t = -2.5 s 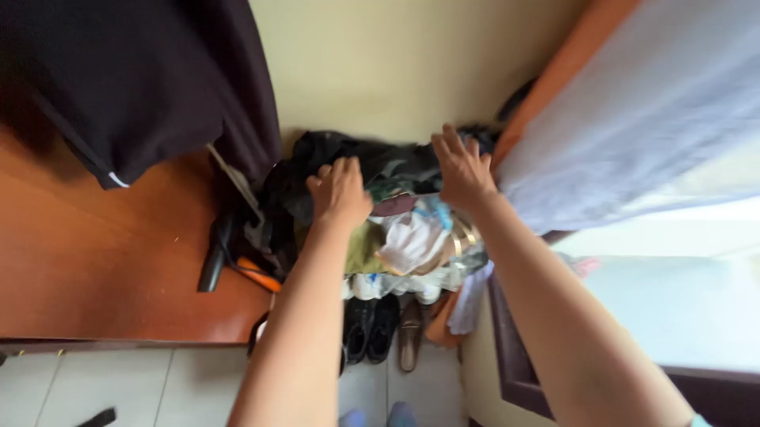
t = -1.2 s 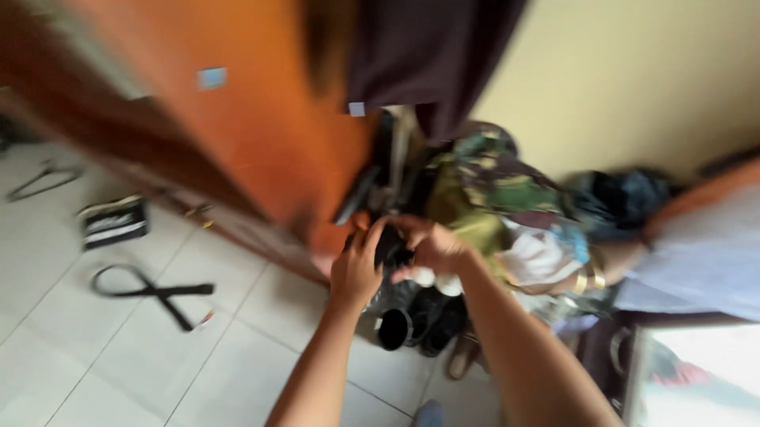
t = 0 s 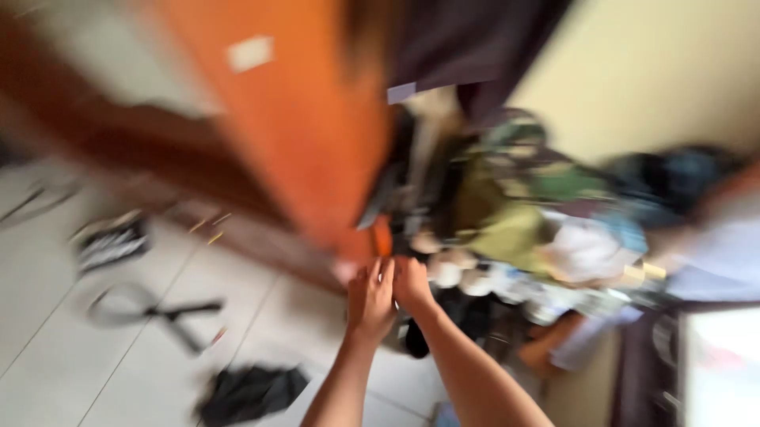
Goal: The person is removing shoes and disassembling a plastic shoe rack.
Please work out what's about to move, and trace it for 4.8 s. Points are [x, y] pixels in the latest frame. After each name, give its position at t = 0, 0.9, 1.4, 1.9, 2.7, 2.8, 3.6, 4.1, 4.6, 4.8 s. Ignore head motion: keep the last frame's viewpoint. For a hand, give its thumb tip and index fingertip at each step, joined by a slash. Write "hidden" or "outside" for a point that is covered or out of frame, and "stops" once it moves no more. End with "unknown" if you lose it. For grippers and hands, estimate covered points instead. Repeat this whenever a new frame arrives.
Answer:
camouflage pouch: [534, 166] [562, 132] [482, 199] [215, 393] hidden hidden hidden [398, 225] stops
plastic pack of white gloves with blue label: [590, 247] [590, 247] [590, 247] [590, 247] [602, 206] [605, 200] [613, 189] [615, 193] [614, 191] [607, 192]
left hand: [386, 293]/[389, 259] [544, 191]/[564, 137] [465, 213]/[466, 191] [247, 404]/[246, 371] [563, 209]/[564, 187] [572, 207]/[564, 184] [587, 185]/[564, 191] [586, 206]/[567, 188] [577, 228]/[575, 199] [572, 230]/[569, 200]
right hand: [391, 266]/[389, 262] [605, 176]/[606, 146] [497, 189]/[503, 176] [289, 375]/[285, 366] [563, 225]/[624, 204] [558, 233]/[612, 202] [570, 217]/[610, 181] [579, 216]/[602, 191] stops

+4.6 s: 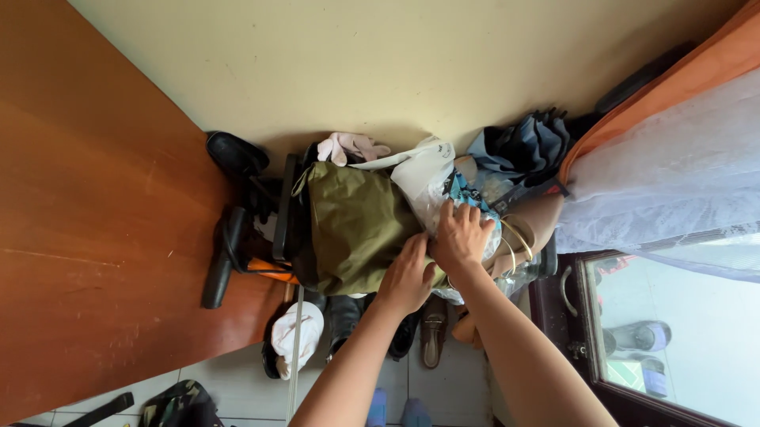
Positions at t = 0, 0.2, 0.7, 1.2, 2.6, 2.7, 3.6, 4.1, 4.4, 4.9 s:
plastic pack of white gloves with blue label: [457, 213] [452, 215] [436, 219] [366, 294] outside outside hidden hidden hidden hidden
olive green pouch: [356, 225] [356, 225] [356, 225] [356, 225] [356, 225] [356, 225] [356, 225] [356, 211] [351, 213] [378, 209]
left hand: [434, 264]/[425, 232] [432, 266]/[421, 231] [418, 245]/[408, 222] [334, 295]/[371, 284] outside outside [367, 295]/[352, 266] [369, 222]/[300, 220] [343, 204]/[316, 213] [363, 196]/[364, 207]
right hand: [438, 240]/[451, 207] [439, 239]/[454, 207] [433, 238]/[441, 227] [347, 337]/[363, 327] outside outside [412, 304]/[412, 275] [391, 268]/[392, 198] [368, 285]/[385, 196] [389, 283]/[413, 204]

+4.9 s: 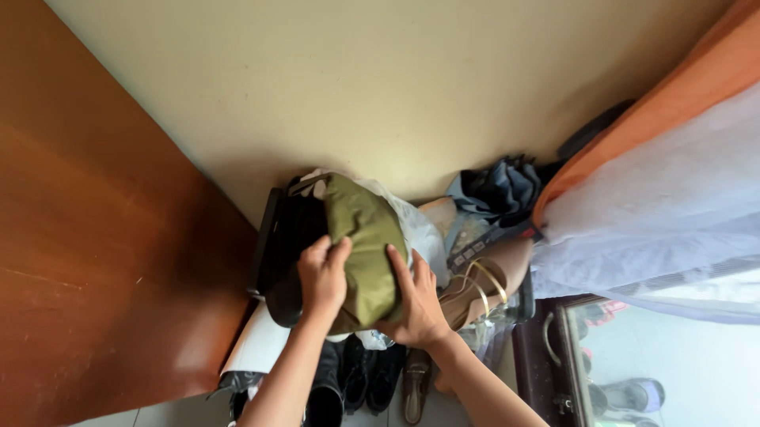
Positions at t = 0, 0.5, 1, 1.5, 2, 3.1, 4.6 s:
olive green pouch: [362, 251] [414, 363] outside outside outside hidden outside
clear plastic package with black card header: [473, 237] [473, 237] [473, 237] [473, 237] [473, 237] [472, 254] outside
left hand: [348, 238]/[348, 249] [399, 307]/[385, 328] outside outside outside [431, 292]/[415, 277] outside
right hand: [372, 326]/[395, 245] [434, 386]/[437, 292] outside outside outside [461, 267]/[484, 267] outside

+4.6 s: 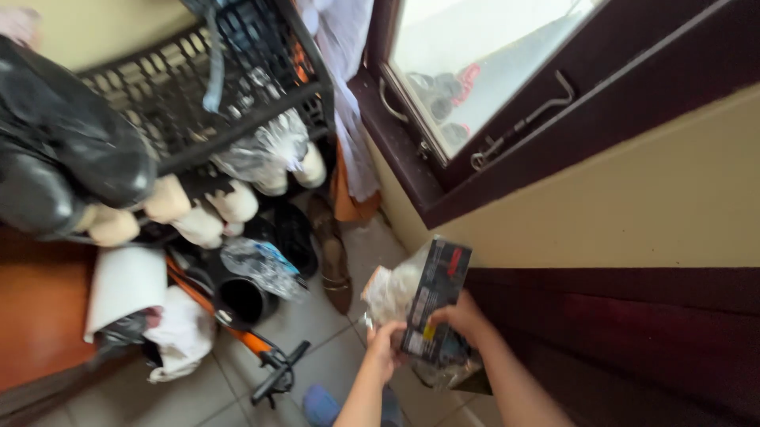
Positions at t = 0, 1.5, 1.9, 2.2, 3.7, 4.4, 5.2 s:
clear plastic package with black card header: [422, 302] hidden hidden hidden hidden [417, 395] hidden
pale pink glove: [17, 26] [17, 26] outside outside [326, 320] [430, 359] [406, 338]
black leather boot: [26, 178] [100, 121] [88, 119] [84, 124] [244, 240] [381, 318] [378, 292]
black leather boot: [83, 136] [83, 136] [83, 136] [83, 136] [300, 232] [416, 311] [405, 282]
left hand: [404, 324]/[388, 317] [116, 173]/[71, 189] [100, 155]/[62, 196] [100, 154]/[56, 201] [213, 289]/[207, 284] [388, 345]/[367, 354] [389, 328]/[386, 317]
right hand: [432, 323]/[432, 300] [21, 12]/outside outside outside [311, 281]/[315, 274] [423, 339]/[427, 347] [409, 314]/[410, 319]

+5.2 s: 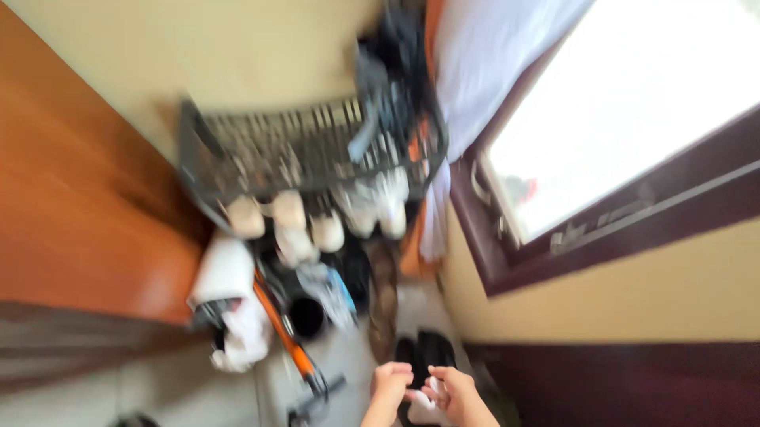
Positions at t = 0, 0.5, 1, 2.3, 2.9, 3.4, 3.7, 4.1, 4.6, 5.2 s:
pale pink glove: [425, 397] [377, 239] [362, 162] [411, 109] [376, 214] [391, 223] [376, 210] [412, 269] [468, 412] outside
dark blue-grey umbrella: [389, 65] [389, 65] [389, 65] [397, 80] [388, 73] stops
dark shoes in clear plastic bag: [373, 193] [373, 193] [373, 193] [373, 193] [373, 193] [373, 193] [359, 193] [367, 229] [418, 363] [421, 380]
left hand: [411, 373]/[410, 364] [322, 204]/[321, 195] [327, 153]/[325, 151] [329, 126]/[331, 123] [308, 177]/[310, 173] [332, 214]/[320, 179] [353, 197]/[339, 173] [356, 270]/[353, 257] [409, 412]/[409, 394] [387, 413]/[382, 375]
right hand: [433, 367]/[433, 374] [371, 192]/[373, 193] [360, 135]/[370, 131] [423, 85]/[429, 74] [365, 204]/[365, 190] [373, 207]/[373, 170] [363, 190]/[372, 173] [382, 275]/[387, 267] [432, 408]/[439, 402] [432, 415]/[441, 390]

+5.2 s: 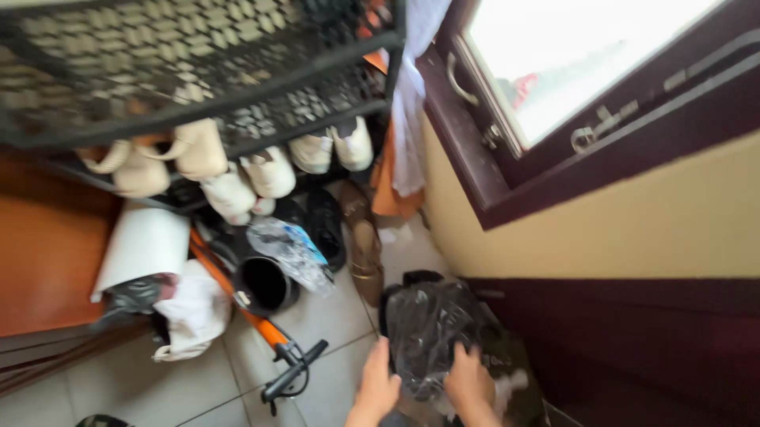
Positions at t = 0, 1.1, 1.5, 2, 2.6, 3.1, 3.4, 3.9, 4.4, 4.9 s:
pale pink glove: [505, 387] [232, 198] [234, 211] [269, 356] outside [273, 407] [301, 292] [323, 202] [295, 212] [302, 274]
dark shoes in clear plastic bag: [430, 332] hidden hidden [426, 316] stops
beige strapped sandal: [138, 168] [168, 180] [163, 185] [160, 307] outside outside stops
beige strapped sandal: [198, 149] [213, 161] [200, 159] [181, 288] outside hidden hidden hidden hidden outside
white sneaker: [229, 192] [229, 192] [229, 192] [229, 192] [229, 192] [229, 192] [229, 192] [229, 192] [230, 194] [222, 286]
white sneaker: [270, 172] [270, 172] [270, 172] [270, 172] [270, 172] [270, 172] [270, 172] [270, 172] [268, 174] [256, 264]
left hand: [397, 378]/[384, 336] [152, 175]/[165, 182] [148, 191]/[161, 199] [185, 357]/[186, 349] outside outside [229, 287]/[219, 280] [258, 203]/[211, 162] [241, 202]/[236, 206] [223, 291]/[217, 297]
right hand: [451, 373]/[456, 342] [225, 153]/[238, 168] [224, 170]/[226, 181] [235, 326]/[237, 318] outside [258, 400]/[260, 396] [266, 270]/[267, 232] [306, 179]/[279, 138] [269, 196]/[276, 172] [241, 264]/[254, 251]

